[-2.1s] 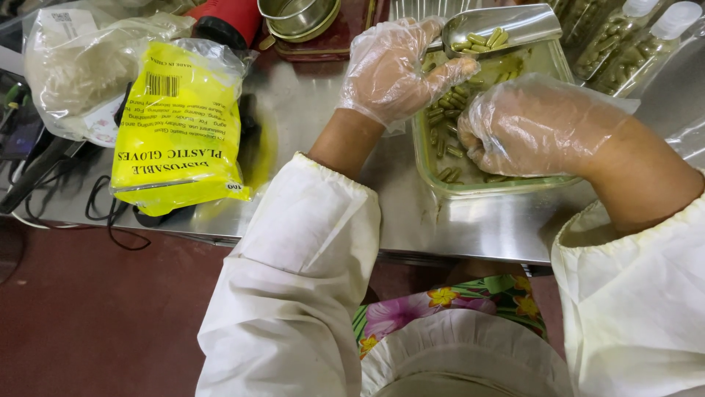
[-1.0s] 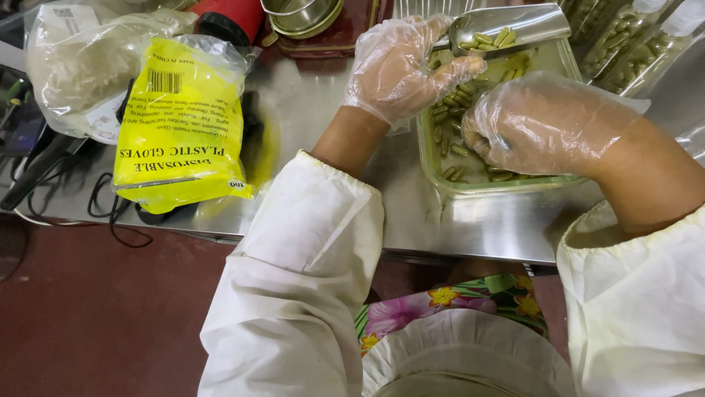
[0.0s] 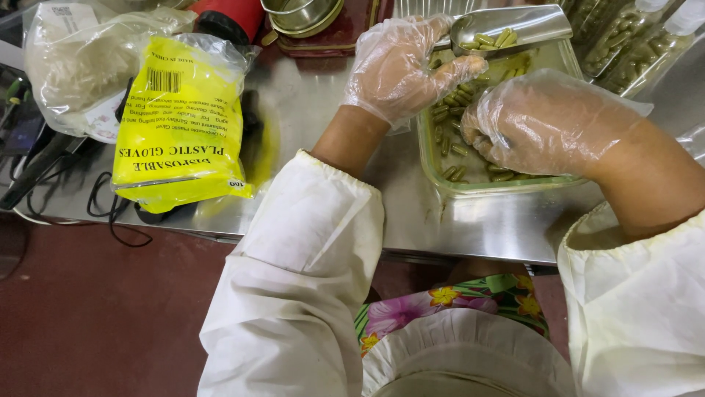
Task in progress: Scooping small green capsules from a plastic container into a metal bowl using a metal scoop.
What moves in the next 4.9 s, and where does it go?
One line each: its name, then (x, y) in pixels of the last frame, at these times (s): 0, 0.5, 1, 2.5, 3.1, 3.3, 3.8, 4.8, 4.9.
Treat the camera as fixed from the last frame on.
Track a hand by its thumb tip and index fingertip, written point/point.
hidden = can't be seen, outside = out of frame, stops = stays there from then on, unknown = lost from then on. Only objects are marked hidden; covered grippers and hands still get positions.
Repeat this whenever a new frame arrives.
metal scoop: (508, 29) (510, 30) (509, 31) (481, 23) (503, 23) (503, 23) (503, 16) (506, 35) (504, 35)
left hand: (475, 63)/(445, 21) (478, 63)/(448, 24) (476, 65)/(444, 22) (479, 60)/(446, 18) (472, 60)/(440, 18) (472, 61)/(440, 21) (474, 59)/(441, 14) (429, 61)/(438, 42) (432, 56)/(438, 43)
right hand: (494, 143)/(482, 137) (493, 142)/(498, 138) (499, 148)/(479, 134) (522, 41)/(514, 35) (479, 161)/(439, 118) (488, 138)/(469, 148) (494, 147)/(472, 151) (466, 123)/(476, 146) (466, 125)/(476, 147)

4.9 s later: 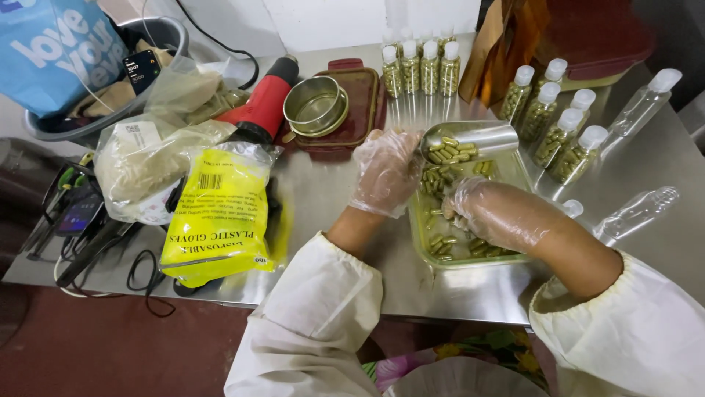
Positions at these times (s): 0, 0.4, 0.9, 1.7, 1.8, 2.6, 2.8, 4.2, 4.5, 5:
metal scoop: (467, 140) (472, 146) (474, 148) (477, 152) (476, 151) (477, 152) (475, 153) stops
left hand: (415, 154)/(419, 144) (458, 172)/(437, 134) (457, 182)/(442, 132) (462, 187)/(442, 131) (462, 187)/(442, 130) (461, 187)/(443, 130) (461, 186)/(443, 130) (460, 187)/(441, 130) (458, 185)/(441, 129) (453, 181)/(431, 136)
right hand: (444, 210)/(454, 225) (447, 225)/(460, 232) (453, 232)/(463, 228) (454, 220)/(446, 223) (463, 224)/(471, 231) (455, 218)/(466, 228) (461, 220)/(469, 230) (464, 214)/(460, 231) (455, 209)/(455, 229) (457, 208)/(459, 216)

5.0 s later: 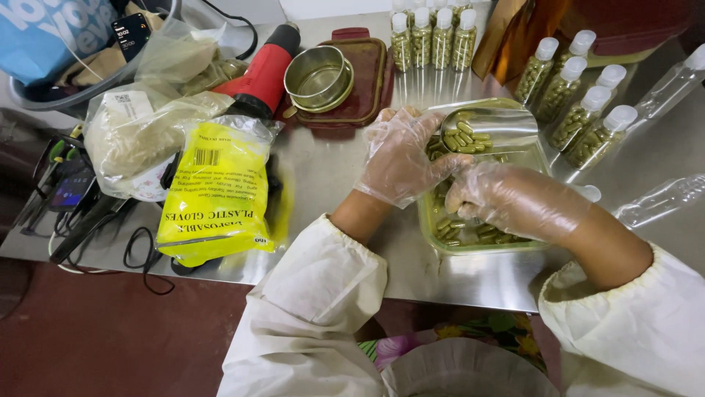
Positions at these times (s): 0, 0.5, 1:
metal scoop: (487, 129) (471, 134) (467, 135)
right hand: (469, 190)/(470, 199) (513, 136)/(493, 128) (490, 131)/(480, 117)

